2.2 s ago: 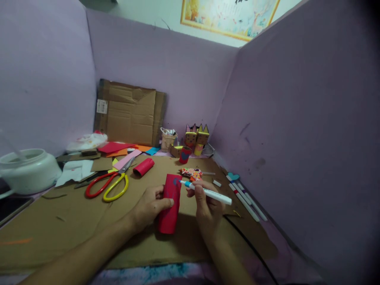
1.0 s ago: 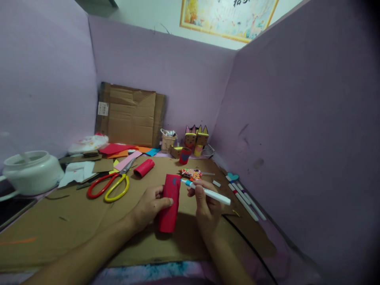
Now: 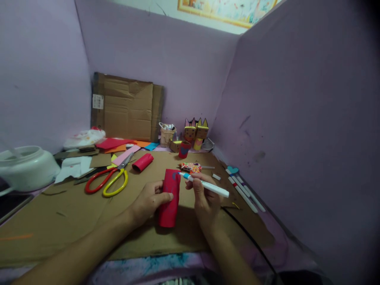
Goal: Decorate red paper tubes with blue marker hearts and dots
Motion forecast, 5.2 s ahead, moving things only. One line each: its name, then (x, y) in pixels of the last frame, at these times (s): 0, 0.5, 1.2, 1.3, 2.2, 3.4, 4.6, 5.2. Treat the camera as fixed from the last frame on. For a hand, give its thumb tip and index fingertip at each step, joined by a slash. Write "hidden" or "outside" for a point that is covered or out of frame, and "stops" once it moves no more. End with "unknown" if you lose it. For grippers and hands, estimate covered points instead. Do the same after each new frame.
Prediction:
right hand: (195, 180)/(189, 179) (193, 180)/(188, 179) (195, 181)/(190, 179) (193, 181)/(188, 179) (192, 182)/(186, 185) stops

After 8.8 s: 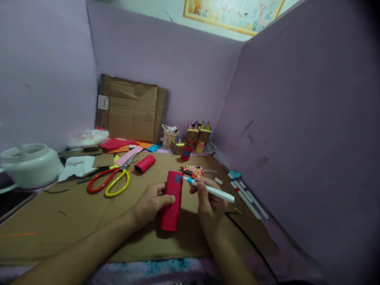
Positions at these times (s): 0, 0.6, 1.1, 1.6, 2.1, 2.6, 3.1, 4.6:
right hand: (199, 183)/(193, 185) (199, 183)/(192, 190) (200, 184)/(193, 185) (199, 182)/(193, 189) (199, 183)/(193, 189) (200, 182)/(193, 189) (200, 183)/(193, 188) (207, 180)/(199, 183)

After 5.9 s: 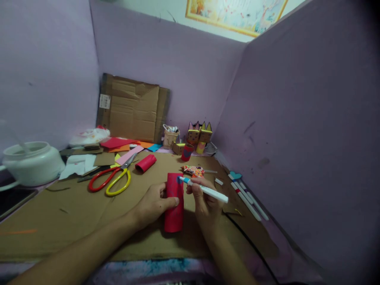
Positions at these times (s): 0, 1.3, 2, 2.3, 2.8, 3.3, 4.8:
long red paper tube with blue marks: (175, 203) (174, 202) (172, 202) (173, 203) (172, 201) (173, 200) (173, 188)
white marker with blue tip: (204, 189) (204, 189) (213, 187) (205, 191) (210, 187) (198, 190) (202, 191)
left hand: (181, 201)/(181, 192) (181, 200)/(179, 193) (177, 199)/(176, 191) (177, 200)/(178, 191) (178, 198)/(176, 191) (177, 204)/(179, 185) (182, 198)/(179, 193)
right hand: (193, 186)/(189, 183) (195, 185)/(190, 188) (206, 182)/(199, 175) (194, 187)/(190, 182) (199, 182)/(194, 177) (185, 186)/(188, 176) (192, 189)/(188, 188)

